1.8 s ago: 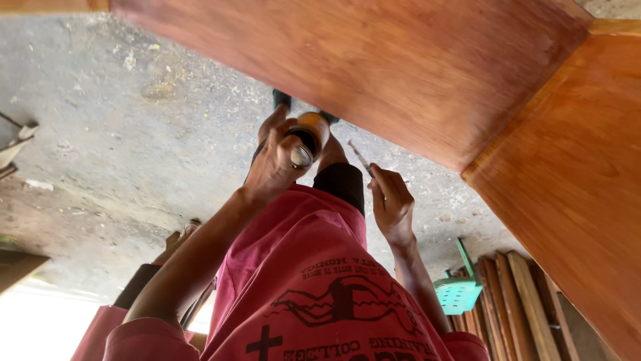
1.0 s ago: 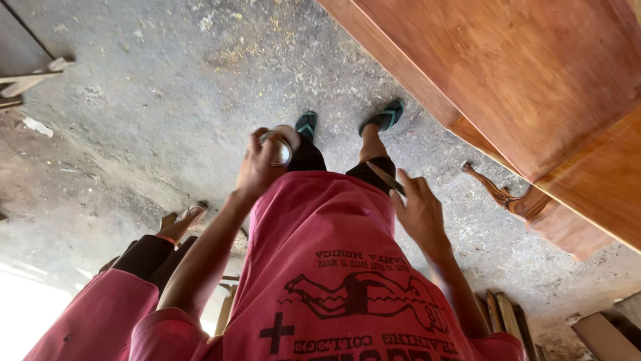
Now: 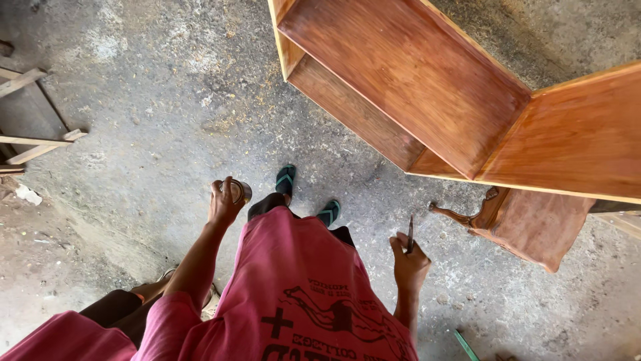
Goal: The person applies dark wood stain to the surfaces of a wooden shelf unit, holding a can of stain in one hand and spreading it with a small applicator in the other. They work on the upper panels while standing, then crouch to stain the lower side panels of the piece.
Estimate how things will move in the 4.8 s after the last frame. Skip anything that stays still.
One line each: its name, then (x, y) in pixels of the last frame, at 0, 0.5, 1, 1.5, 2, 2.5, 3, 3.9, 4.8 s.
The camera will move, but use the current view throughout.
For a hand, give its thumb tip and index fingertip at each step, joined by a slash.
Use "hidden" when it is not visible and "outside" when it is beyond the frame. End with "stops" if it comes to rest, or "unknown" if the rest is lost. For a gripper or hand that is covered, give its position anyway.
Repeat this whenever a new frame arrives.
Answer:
small metal can of stain: (237, 193) (237, 232) (205, 235) (257, 150) (308, 138) (312, 118) (322, 117) (312, 116) (302, 110)
round metal can lid: (233, 192) (231, 231) (197, 226) (260, 174) (304, 137) (311, 117) (320, 116) (311, 115) (301, 109)
black-handled knife applicator: (410, 237) (404, 229) (376, 221) (346, 168) (326, 133) (330, 122) (320, 129) (326, 111) (307, 116)
left hand: (248, 199)/(229, 169) (253, 236)/(218, 217) (218, 229)/(182, 214) (261, 160)/(243, 140) (307, 146)/(301, 128) (310, 128)/(310, 108) (320, 127)/(321, 107) (309, 125)/(311, 105) (301, 120)/(301, 100)
right hand: (394, 238)/(399, 234) (394, 235)/(397, 230) (372, 225)/(374, 226) (317, 171)/(320, 170) (321, 136)/(326, 127) (325, 127)/(332, 117) (319, 132)/(325, 133) (319, 111)/(328, 111) (306, 117)/(310, 113)

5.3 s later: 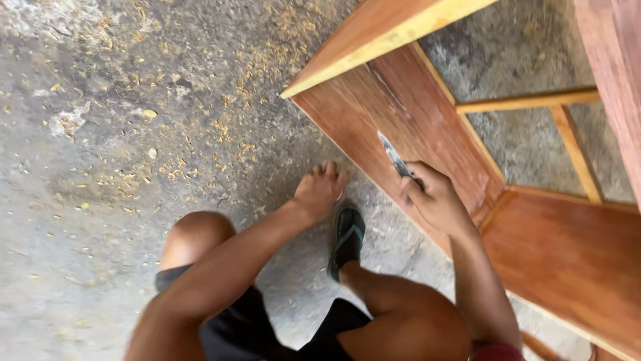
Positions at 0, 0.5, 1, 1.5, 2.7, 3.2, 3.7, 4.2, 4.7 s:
small metal can of stain: (292, 162) (276, 158) (279, 162) (286, 166) (296, 156) (284, 155) stops
round metal can lid: (291, 162) (274, 161) (274, 165) (279, 168) (271, 170) (260, 173) (264, 160) (271, 154) (269, 156)
black-handled knife applicator: (399, 162) (364, 95) (359, 77) (318, 136) (304, 156) (327, 161) (360, 72) (364, 49) (359, 47)
left hand: (329, 195)/(343, 169) (253, 169)/(276, 145) (256, 178)/(276, 150) (283, 183)/(279, 151) (291, 182)/(269, 149) (276, 184)/(259, 153) (259, 172)/(274, 146) (254, 175)/(286, 148) (255, 182)/(284, 148)
right hand: (403, 180)/(398, 175) (361, 91)/(357, 80) (352, 62)/(351, 49) (330, 144)/(323, 137) (321, 157)/(316, 155) (336, 165)/(332, 154) (359, 83)/(360, 69) (367, 51)/(367, 35) (362, 49)/(358, 34)

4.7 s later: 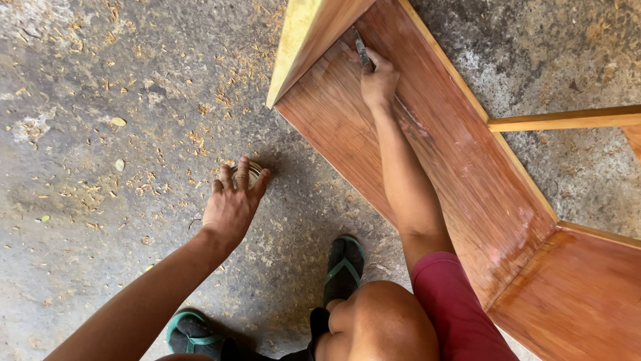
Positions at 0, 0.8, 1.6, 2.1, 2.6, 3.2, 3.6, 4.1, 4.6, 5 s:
black-handled knife applicator: (362, 52) (343, 74) (346, 67) (333, 77) (346, 59) (353, 51) (349, 64) (336, 76) (326, 81) (381, 52)
left hand: (230, 205)/(266, 168) (232, 205)/(267, 169) (235, 206)/(269, 168) (241, 205)/(269, 168) (244, 207)/(270, 168) stops
right hand: (365, 54)/(360, 37) (337, 72)/(339, 56) (337, 64)/(338, 50) (326, 73)/(336, 53) (336, 44)/(343, 24) (342, 38)/(339, 30) (341, 52)/(346, 32) (328, 62)/(328, 52) (321, 71)/(321, 61) (385, 57)/(380, 41)

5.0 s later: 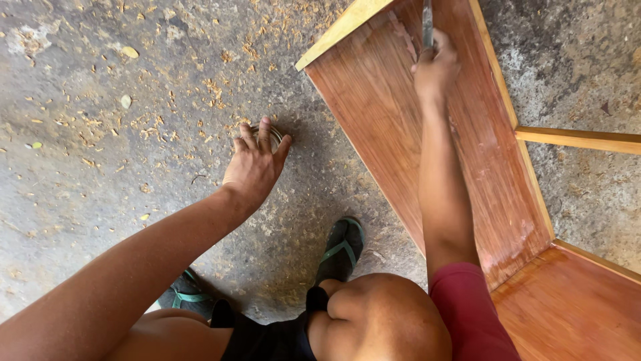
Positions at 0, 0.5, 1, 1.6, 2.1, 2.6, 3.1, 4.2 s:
small metal can of stain: (269, 138) (269, 138) (269, 138) (269, 138) (276, 147) (281, 147) (266, 138) (266, 138)
round metal can lid: (267, 138) (266, 138) (267, 138) (263, 135) (257, 162) (263, 167) (263, 138) (264, 136)
black-handled knife applicator: (428, 30) (394, 47) (390, 47) (347, 110) (297, 150) (314, 151) (397, 88) (375, 52)
left hand: (256, 167)/(288, 134) (252, 163)/(288, 133) (252, 156)/(288, 132) (264, 159)/(261, 109) (270, 194)/(268, 129) (271, 200)/(272, 134) (264, 164)/(281, 116) (244, 154)/(284, 124)
right hand: (430, 37)/(429, 18) (405, 48)/(404, 28) (390, 60)/(389, 38) (362, 133)/(362, 112) (307, 154)/(302, 145) (326, 153)/(322, 146) (392, 97)/(396, 82) (373, 56)/(381, 26)

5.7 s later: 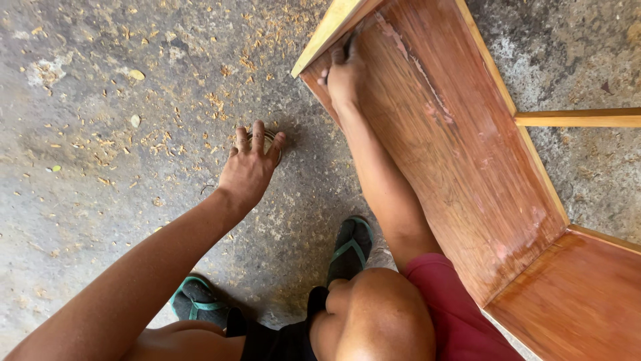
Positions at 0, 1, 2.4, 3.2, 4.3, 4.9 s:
round metal can lid: (264, 145) (263, 147) (266, 144) (267, 145) (261, 148) (218, 143)
black-handled knife applicator: (347, 46) (347, 48) (413, 28) (415, 25) (354, 124) (347, 136)
left hand: (247, 167)/(283, 133) (246, 168)/(283, 133) (250, 163)/(286, 131) (249, 164)/(286, 132) (255, 165)/(263, 126) (225, 161)/(230, 122)
right hand: (336, 52)/(353, 30) (338, 51)/(352, 28) (413, 31)/(413, 10) (415, 34)/(410, 13) (359, 142)/(356, 125) (357, 152)/(354, 137)

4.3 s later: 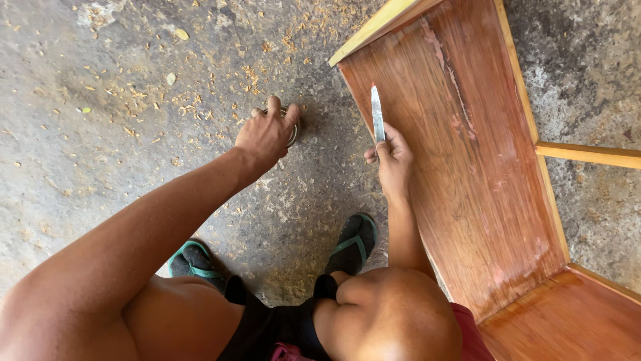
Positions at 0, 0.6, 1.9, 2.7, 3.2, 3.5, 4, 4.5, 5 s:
small metal can of stain: (286, 128) (286, 128) (312, 136) (290, 123) stops
round metal can lid: (284, 128) (244, 116) (289, 135) (272, 117) (287, 120) stops
black-handled knife applicator: (378, 122) (370, 132) (323, 138) (424, 134) (400, 85) (396, 68) (392, 65) (381, 71) (380, 76)
left hand: (276, 143)/(291, 108) (247, 135)/(260, 98) (302, 156)/(305, 119) (283, 144)/(295, 103) (287, 150)/(303, 107) (283, 140)/(308, 112) (283, 141)/(308, 112) (270, 136)/(307, 112) (270, 137)/(307, 113)
right hand: (380, 141)/(379, 124) (378, 150)/(376, 135) (332, 146)/(327, 134) (419, 153)/(422, 137) (399, 101)/(403, 77) (399, 84)/(403, 61) (392, 79)/(397, 56) (373, 82)/(382, 65) (374, 79)/(389, 59)

